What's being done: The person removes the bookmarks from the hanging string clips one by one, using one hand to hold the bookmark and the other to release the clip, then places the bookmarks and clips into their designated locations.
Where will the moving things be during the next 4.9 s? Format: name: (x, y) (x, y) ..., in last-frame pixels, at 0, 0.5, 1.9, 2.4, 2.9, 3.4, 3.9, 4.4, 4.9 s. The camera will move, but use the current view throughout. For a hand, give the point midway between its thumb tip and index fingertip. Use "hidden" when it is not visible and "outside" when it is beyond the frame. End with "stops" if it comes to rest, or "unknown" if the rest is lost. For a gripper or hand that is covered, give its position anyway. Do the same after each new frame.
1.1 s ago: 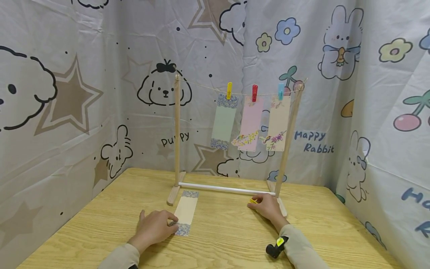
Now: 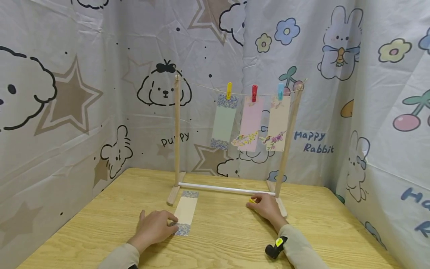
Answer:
left hand: (179, 223) (179, 223) (184, 208) (187, 195) (189, 185) (191, 180) (191, 173) (192, 163) (197, 152)
right hand: (247, 200) (248, 198) (249, 188) (257, 180) (258, 174) (261, 166) (261, 160) (261, 151) (256, 142)

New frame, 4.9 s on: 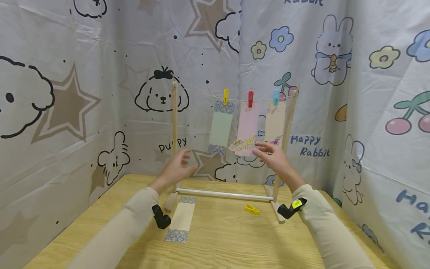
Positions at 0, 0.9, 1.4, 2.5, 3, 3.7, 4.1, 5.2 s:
left hand: (195, 157) (202, 151) (206, 149) (211, 146) (213, 148) (214, 152) stops
right hand: (252, 146) (253, 136) (246, 130) (238, 113) (238, 105) (235, 94) (229, 92) (225, 94)

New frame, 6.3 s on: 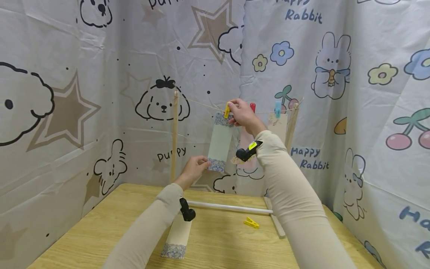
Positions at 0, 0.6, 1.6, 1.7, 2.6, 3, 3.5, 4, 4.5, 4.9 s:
yellow clothespin: (227, 111) (227, 111) (226, 112) (226, 112) (228, 109) (230, 106) (231, 101) (233, 100) (235, 104) (234, 105)
right hand: (228, 105) (226, 104) (225, 102) (226, 101) (232, 97) (235, 94) (236, 89) (238, 90) (240, 93) (238, 93)

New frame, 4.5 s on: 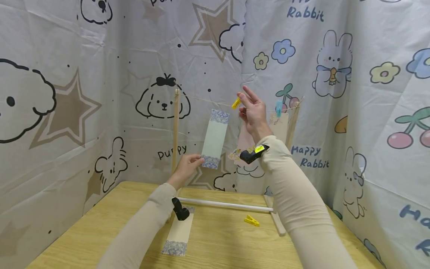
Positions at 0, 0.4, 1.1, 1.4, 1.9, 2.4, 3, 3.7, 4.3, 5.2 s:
pale green bookmark with blue patterned ends: (215, 139) (215, 141) (214, 143) (214, 144) (212, 145) (210, 148) (210, 151) (207, 156) (205, 160) (197, 167)
yellow clothespin: (236, 102) (235, 104) (237, 112) (235, 115) (235, 119) (232, 126) (234, 133) (237, 142) (240, 148) (244, 158)
left hand: (204, 158) (204, 160) (204, 163) (203, 164) (201, 165) (200, 168) (199, 171) (196, 176) (194, 181) (185, 188)
right hand: (242, 91) (240, 92) (241, 101) (239, 104) (237, 108) (234, 115) (234, 122) (238, 130) (240, 136) (244, 146)

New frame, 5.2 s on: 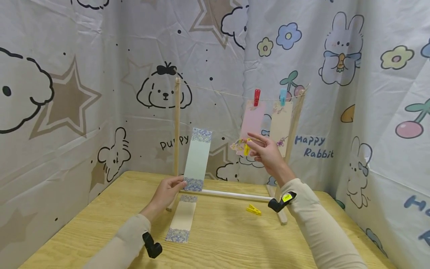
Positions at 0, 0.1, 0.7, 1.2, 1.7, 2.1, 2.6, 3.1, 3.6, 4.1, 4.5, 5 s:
pale green bookmark with blue patterned ends: (198, 159) (197, 161) (195, 165) (194, 172) (194, 178) (195, 181) (193, 187) (187, 189) (187, 196) (187, 206) (186, 210) (185, 214)
yellow clothespin: (247, 149) (247, 151) (249, 162) (250, 173) (252, 180) (256, 186) (259, 189) (263, 194) (265, 199) (268, 209) (269, 212) (269, 205)
left hand: (187, 179) (187, 180) (186, 186) (184, 192) (183, 198) (183, 202) (181, 207) (176, 207) (177, 213) (176, 219) (176, 222) (175, 227)
right hand: (246, 137) (246, 139) (248, 150) (248, 162) (251, 167) (255, 174) (258, 176) (262, 182) (265, 186) (264, 195) (264, 197) (263, 200)

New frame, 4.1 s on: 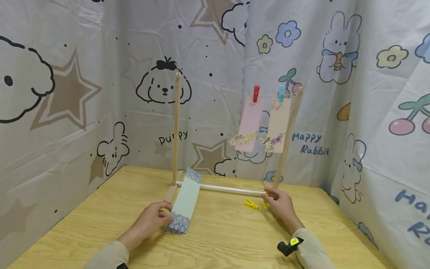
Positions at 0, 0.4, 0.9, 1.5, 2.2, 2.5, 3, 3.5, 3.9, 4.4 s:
pale green bookmark with blue patterned ends: (186, 200) (185, 203) (184, 207) (185, 213) stops
left hand: (175, 212) (175, 215) (174, 220) (173, 220) (173, 220) (173, 220) stops
right hand: (261, 190) (262, 192) (260, 195) (260, 196) stops

